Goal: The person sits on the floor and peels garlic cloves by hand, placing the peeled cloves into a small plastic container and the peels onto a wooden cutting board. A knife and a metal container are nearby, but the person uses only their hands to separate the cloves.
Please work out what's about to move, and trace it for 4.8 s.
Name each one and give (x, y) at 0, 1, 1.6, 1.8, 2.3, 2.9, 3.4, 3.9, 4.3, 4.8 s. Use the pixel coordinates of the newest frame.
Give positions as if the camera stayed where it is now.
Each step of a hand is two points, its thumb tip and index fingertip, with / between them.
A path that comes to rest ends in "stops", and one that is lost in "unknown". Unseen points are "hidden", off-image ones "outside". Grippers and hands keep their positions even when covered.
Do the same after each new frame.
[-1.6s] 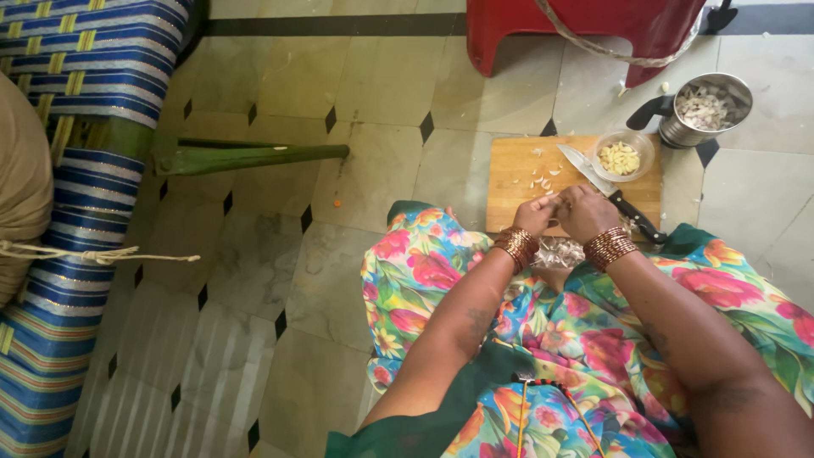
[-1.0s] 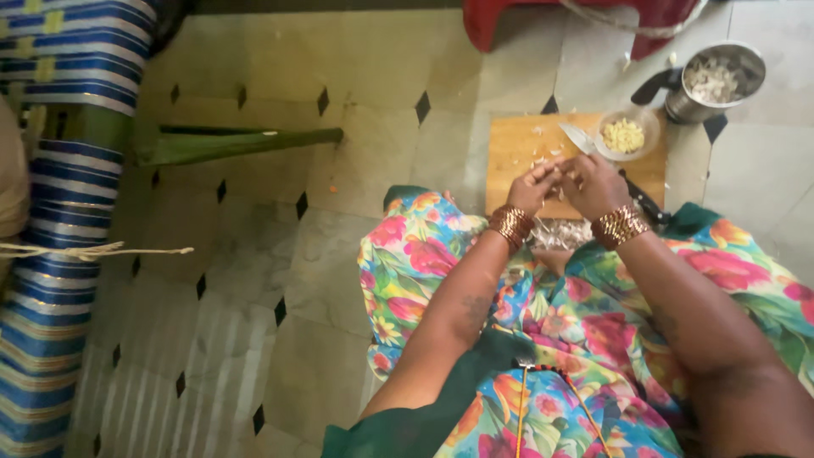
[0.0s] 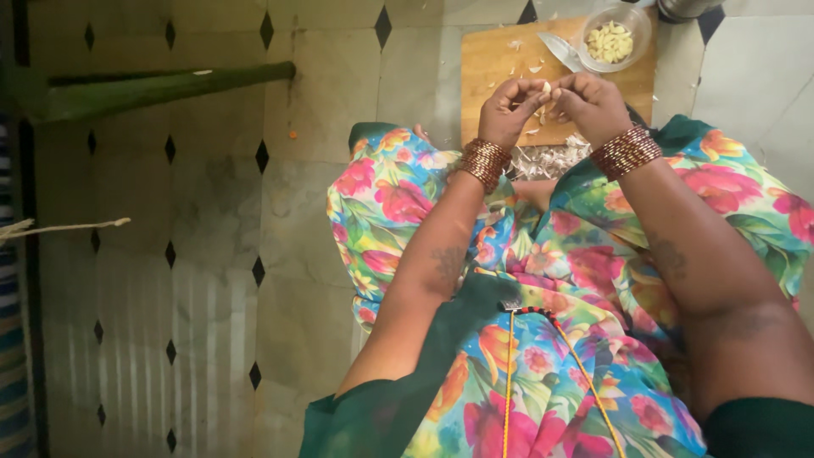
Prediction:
garlic clove: (546, 89) (557, 79) (553, 69) (546, 83) (537, 91) (530, 96) (533, 93) (561, 72) (568, 76) (566, 88)
left hand: (544, 97)/(543, 85) (550, 88)/(549, 74) (546, 82)/(546, 68) (537, 90)/(534, 88) (531, 98)/(531, 94) (529, 98)/(525, 105) (528, 93)/(528, 82) (556, 83)/(557, 62) (557, 86)/(561, 68) (556, 96)/(553, 75)
right hand: (559, 94)/(552, 93) (561, 79)/(564, 83) (558, 72)/(554, 64) (548, 86)/(546, 81) (543, 97)/(542, 87) (534, 103)/(532, 93) (536, 100)/(535, 91) (573, 72)/(577, 75) (582, 85)/(586, 74) (579, 93)/(581, 85)

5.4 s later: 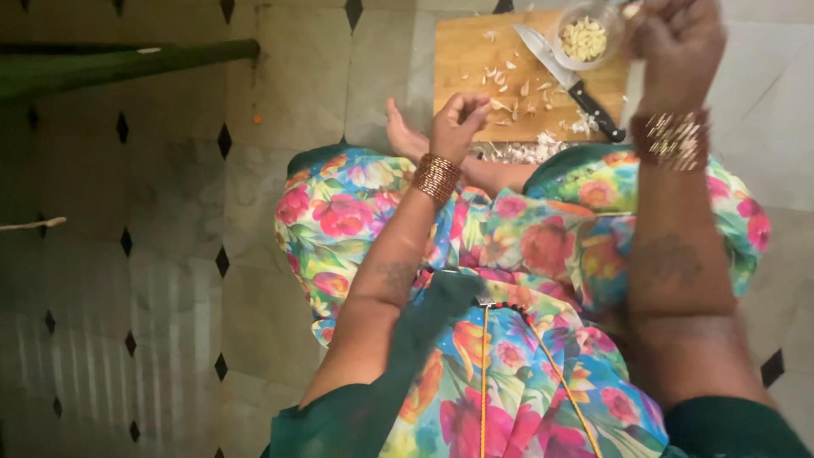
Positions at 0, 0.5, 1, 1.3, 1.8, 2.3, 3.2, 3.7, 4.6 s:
left hand: (486, 109)/(486, 101) (475, 114)/(474, 106) (480, 117)/(484, 112) (481, 121)/(485, 114) (484, 114)/(486, 106) (483, 112)/(490, 112) (492, 90)/(496, 100) (487, 92)/(495, 96) (495, 96)/(497, 102)
right hand: (650, 29)/(654, 12) (624, 38)/(624, 31) (546, 78)/(537, 79) (537, 91)/(529, 89) (492, 112)/(495, 104) (491, 118)/(488, 109) (491, 121)/(491, 105) (491, 119)/(492, 102) (497, 102)/(504, 94)

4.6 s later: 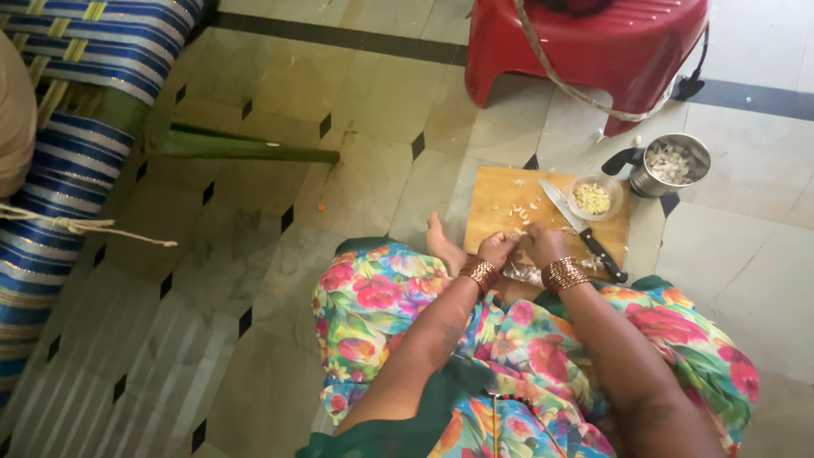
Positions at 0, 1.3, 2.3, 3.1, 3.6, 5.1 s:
left hand: (522, 230)/(522, 235) (513, 238)/(515, 239) (497, 227)/(501, 229) (522, 223)/(524, 220) (527, 223)/(529, 226) (523, 223)/(526, 229)
right hand: (522, 236)/(527, 232) (525, 237)/(532, 231) (524, 249)/(536, 246) (523, 230)/(523, 225) (528, 230)/(529, 225) (523, 233)/(524, 231)

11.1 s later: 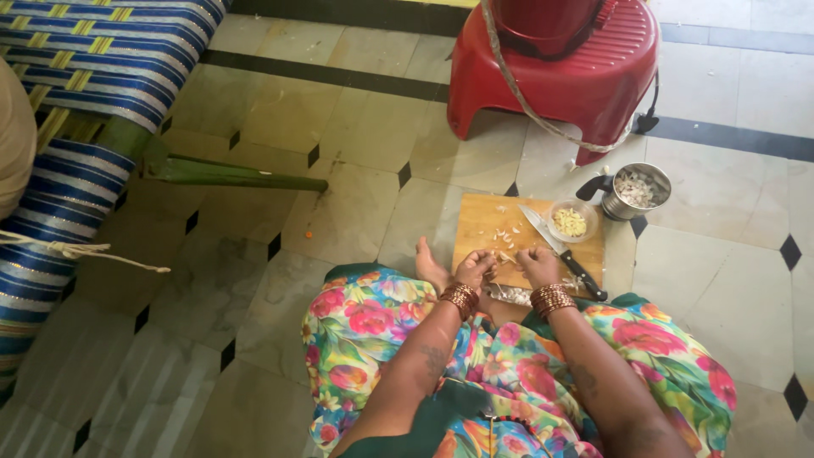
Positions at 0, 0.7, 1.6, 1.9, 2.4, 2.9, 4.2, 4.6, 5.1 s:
garlic clove: hidden (502, 257) (500, 263) (501, 257) (498, 261) (498, 261) (497, 271) (516, 256) (570, 239)
left hand: (494, 253)/(492, 249) (502, 257)/(504, 254) (501, 260)/(505, 259) (499, 258)/(498, 263) (498, 257)/(499, 262) (498, 258)/(500, 263) (492, 271)/(493, 274) (477, 268)/(478, 274) (491, 278)/(497, 278)
right hand: (518, 250)/(520, 257) (505, 260)/(510, 262) (501, 262)/(503, 267) (507, 251)/(510, 252) (501, 261)/(506, 259) (501, 261)/(507, 259) (498, 273)/(497, 269) (522, 256)/(520, 256) (571, 239)/(573, 234)

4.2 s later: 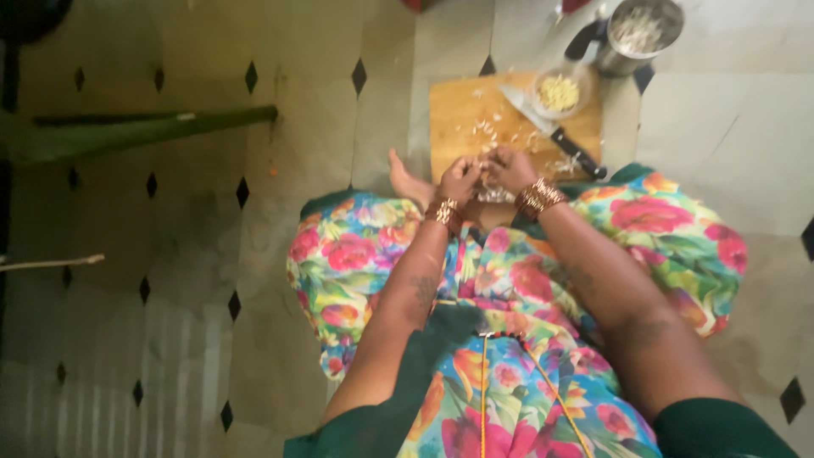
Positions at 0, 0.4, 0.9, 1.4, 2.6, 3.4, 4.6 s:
garlic clove: (485, 163) (502, 142) (564, 108) hidden hidden hidden hidden
garlic clove: hidden hidden hidden hidden (470, 142) (488, 146) (485, 142)
left hand: (479, 163)/(481, 166) (463, 163)/(466, 170) (480, 171)/(487, 169) (483, 158)/(474, 141) (471, 138)/(469, 132) (490, 142)/(490, 135) (480, 141)/(485, 134)
right hand: (485, 165)/(484, 161) (510, 141)/(507, 141) (565, 107)/(568, 101) (514, 142)/(516, 122) (491, 139)/(495, 138) (492, 147)/(492, 141) (483, 150)/(489, 148)

